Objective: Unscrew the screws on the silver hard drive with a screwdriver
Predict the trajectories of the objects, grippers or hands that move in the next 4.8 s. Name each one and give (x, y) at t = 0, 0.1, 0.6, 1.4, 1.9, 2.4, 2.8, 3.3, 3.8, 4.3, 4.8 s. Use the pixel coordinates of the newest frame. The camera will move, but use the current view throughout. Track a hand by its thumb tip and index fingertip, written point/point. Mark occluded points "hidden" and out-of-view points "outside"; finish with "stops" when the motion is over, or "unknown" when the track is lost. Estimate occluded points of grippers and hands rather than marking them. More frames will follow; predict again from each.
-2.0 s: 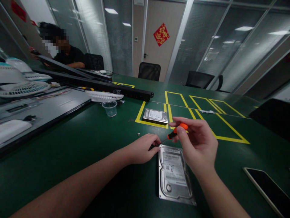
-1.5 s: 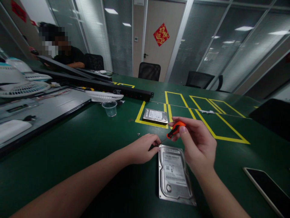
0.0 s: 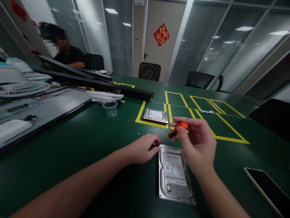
right hand: (179, 127)/(181, 122) (178, 128)/(181, 122) (179, 128)/(180, 121) (178, 128)/(181, 122) (182, 127)/(178, 119) (185, 127)/(176, 119) (177, 128)/(179, 121) (177, 128)/(181, 122) (180, 127)/(177, 120) stops

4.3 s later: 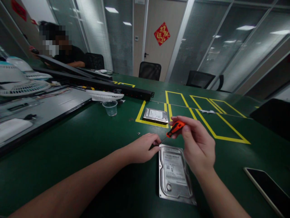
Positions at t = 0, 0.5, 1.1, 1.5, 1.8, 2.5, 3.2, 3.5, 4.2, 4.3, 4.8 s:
right hand: (184, 126)/(177, 118) (182, 127)/(176, 118) (178, 128)/(177, 119) (179, 128)/(178, 120) (180, 128)/(177, 120) (182, 127)/(177, 119) (185, 126)/(177, 119) (179, 127)/(180, 121) (180, 127)/(178, 120) (177, 128)/(181, 122) (182, 128)/(176, 118)

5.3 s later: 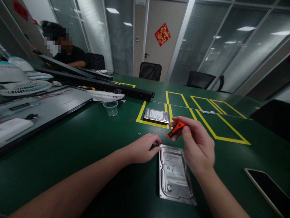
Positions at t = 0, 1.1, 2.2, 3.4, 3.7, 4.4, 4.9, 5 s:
right hand: (184, 127)/(177, 119) (177, 128)/(181, 121) (179, 127)/(181, 122) (180, 127)/(179, 120) (180, 128)/(180, 120) (182, 128)/(178, 120) (177, 129)/(182, 121) (182, 128)/(180, 120)

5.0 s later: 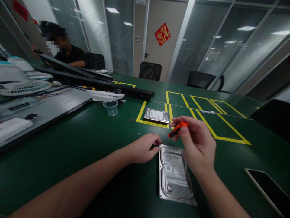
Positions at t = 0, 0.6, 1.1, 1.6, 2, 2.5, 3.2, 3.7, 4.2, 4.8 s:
right hand: (182, 128)/(180, 119) (178, 128)/(181, 121) (181, 127)/(179, 120) (185, 127)/(179, 118) (177, 129)/(181, 121) (181, 127)/(182, 122) (179, 128)/(183, 122) (184, 127)/(178, 118) stops

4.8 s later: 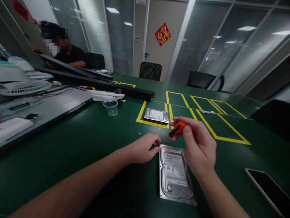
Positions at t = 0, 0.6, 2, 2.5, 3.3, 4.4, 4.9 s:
right hand: (184, 127)/(179, 119) (183, 128)/(179, 120) (186, 127)/(178, 120) (178, 128)/(181, 122) (185, 128)/(178, 120) (179, 128)/(182, 122) (184, 127)/(179, 119)

